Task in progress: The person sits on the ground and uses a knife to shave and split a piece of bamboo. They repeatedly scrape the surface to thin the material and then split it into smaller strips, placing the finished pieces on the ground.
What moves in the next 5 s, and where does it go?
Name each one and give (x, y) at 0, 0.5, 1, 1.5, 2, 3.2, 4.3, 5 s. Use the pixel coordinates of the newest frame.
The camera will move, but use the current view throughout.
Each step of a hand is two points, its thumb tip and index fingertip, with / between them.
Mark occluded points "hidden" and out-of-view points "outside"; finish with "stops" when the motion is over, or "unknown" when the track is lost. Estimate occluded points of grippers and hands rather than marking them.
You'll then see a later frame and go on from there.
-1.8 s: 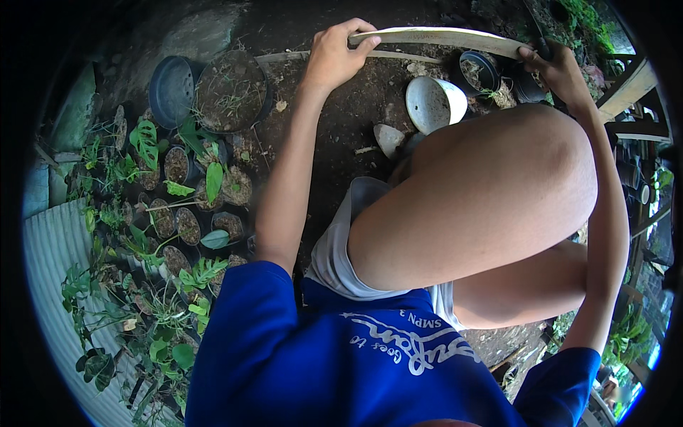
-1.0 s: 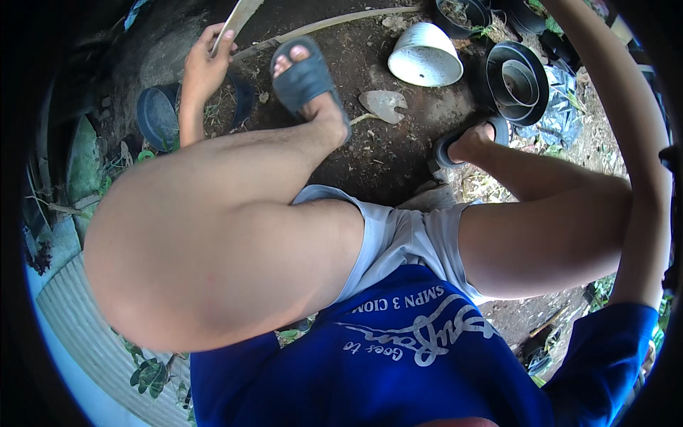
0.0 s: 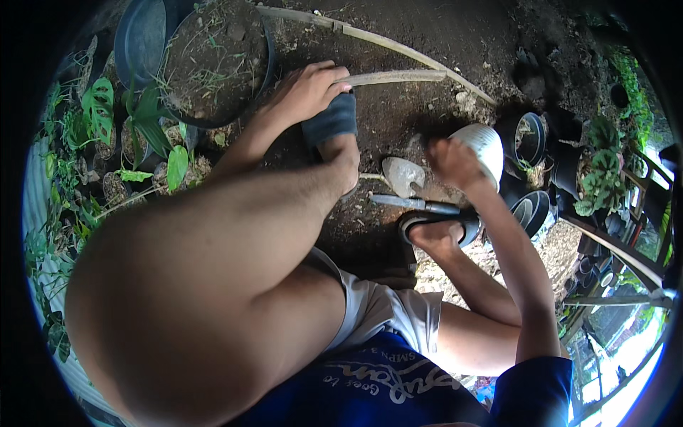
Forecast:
narrow bamboo strip: (384, 77) (391, 68) (392, 54) (391, 49) (373, 42) (376, 43) (387, 48) (395, 48)
wide pale bamboo strip: (422, 58) (422, 58) (440, 64) (493, 80) stops
white plastic pot: (480, 155) (480, 155) (480, 155) (482, 134) stops
left hand: (344, 87)/(345, 75) (343, 80)/(357, 62) (352, 47)/(361, 42) (376, 45)/(381, 41) (347, 36)/(348, 24) (348, 32)/(345, 27) stops
right hand: (430, 154)/(441, 152) (449, 68)/(449, 67) (469, 77)/(469, 73) (445, 72)/(445, 68) (433, 64)/(429, 63) (426, 66)/(424, 66) (444, 68)/(441, 62) unknown

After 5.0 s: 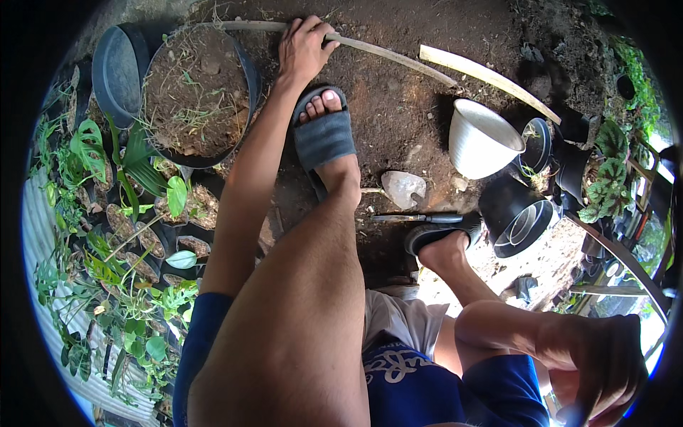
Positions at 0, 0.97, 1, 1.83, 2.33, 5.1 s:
narrow bamboo strip: (390, 53) (391, 55) (390, 55) (407, 91) stops
left hand: (335, 41)/(330, 32) (338, 42)/(332, 26) (337, 42)/(332, 26) (322, 80)/(317, 74) (301, 100)/(299, 96) (330, 179)/(326, 171)

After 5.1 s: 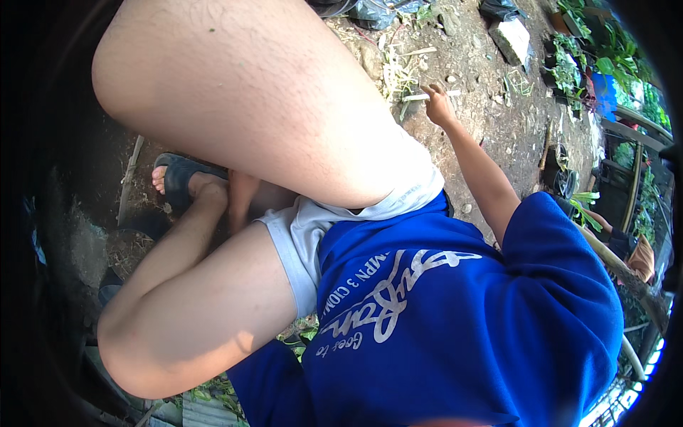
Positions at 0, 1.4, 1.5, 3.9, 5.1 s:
knife with black handle: hidden hidden hidden (429, 53) (382, 42)
pale green stick: (430, 96) (189, 28) hidden outside (357, 55)
left hand: (244, 174)/(239, 174) (123, 324)/(117, 306) (104, 394)/(84, 369) (277, 7)/(279, 21) (340, 60)/(330, 71)

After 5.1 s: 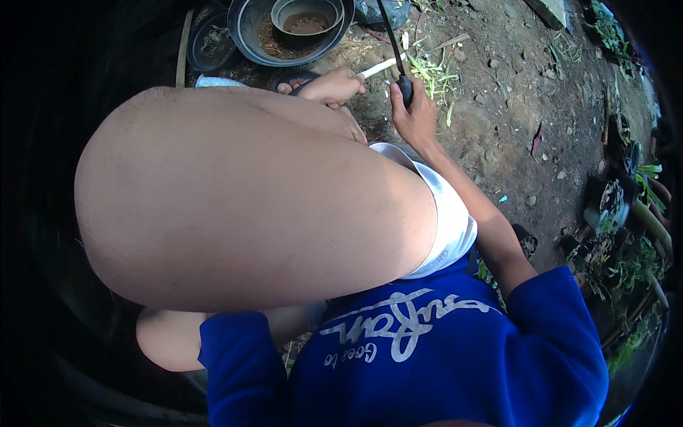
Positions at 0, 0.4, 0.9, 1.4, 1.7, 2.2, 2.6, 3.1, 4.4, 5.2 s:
knife with black handle: (397, 53) (410, 58) (412, 61) (398, 61) (388, 74) (386, 78) (388, 75) (386, 78) (388, 67) (388, 74)
left hand: (362, 79)/(356, 92) (362, 79)/(360, 72) (379, 81)/(383, 71) (368, 77)/(364, 72) (365, 76)/(360, 75) (366, 77)/(356, 79) (366, 74)/(358, 80) (363, 73)/(359, 89) (365, 79)/(364, 68) (364, 76)/(358, 73)
right hand: (395, 87)/(405, 86) (399, 93)/(410, 96) (403, 94)/(411, 95) (394, 97)/(405, 96) (393, 96)/(403, 94) (390, 98)/(399, 100) (394, 97)/(404, 97) (388, 96)/(399, 99) (392, 90)/(388, 106) (388, 91)/(401, 96)

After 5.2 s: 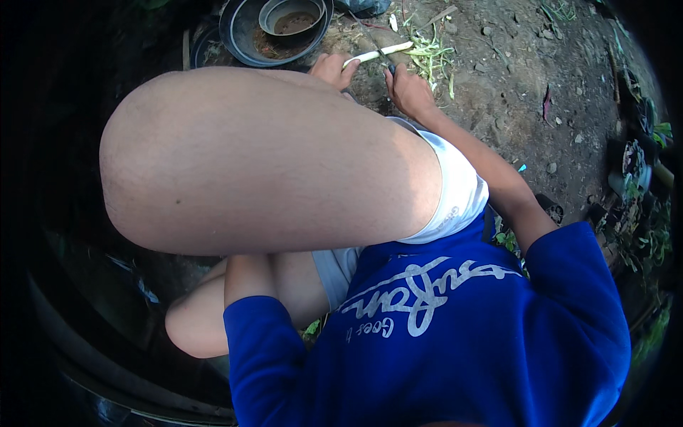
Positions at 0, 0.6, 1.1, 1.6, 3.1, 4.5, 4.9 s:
knife with black handle: (383, 57) (384, 57) (428, 29) (381, 47) (416, 38) hidden hidden
pale green stick: (378, 53) (378, 54) (380, 51) (380, 54) (384, 45) outside hidden
left hand: (358, 62)/(354, 60) (359, 57)/(355, 68) (355, 51)/(360, 71) (363, 58)/(357, 77) (367, 57)/(357, 80) outside unknown
right hand: (386, 72)/(400, 75) (386, 74)/(399, 77) (399, 61)/(406, 64) (391, 73)/(406, 74) (406, 59)/(407, 73) unknown

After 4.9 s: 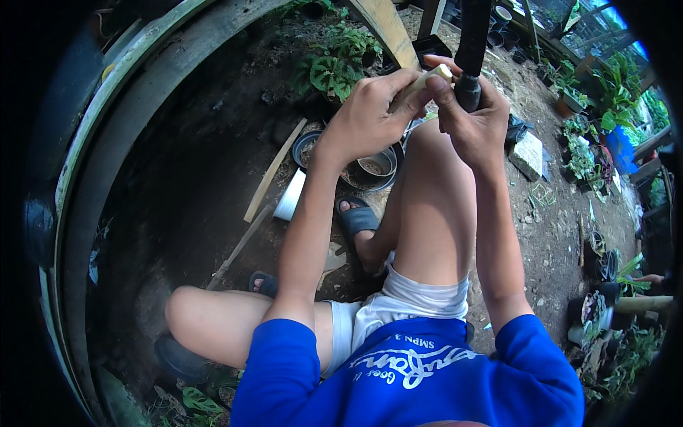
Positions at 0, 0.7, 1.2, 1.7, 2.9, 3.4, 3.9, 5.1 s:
knife with black handle: (473, 48) (395, 143) (556, 97) (491, 129) (505, 129) (423, 153) (560, 135) (419, 148)
pale green stick: (425, 82) (443, 119) (450, 152) (427, 131) (448, 154) (464, 140) (479, 174) (459, 141)
left hand: (434, 102)/(428, 83) (440, 154)/(443, 150) (444, 173)/(438, 179) (425, 146)/(430, 160) (451, 169)/(456, 175) (453, 160)/(460, 174) (462, 176)/(462, 193) (450, 165)/(451, 161)
right hand: (430, 80)/(433, 63) (466, 113)/(486, 125) (550, 100)/(556, 111) (474, 146)/(489, 156) (501, 150)/(509, 166) (468, 155)/(473, 147) (547, 127)/(546, 140) (463, 157)/(469, 146)

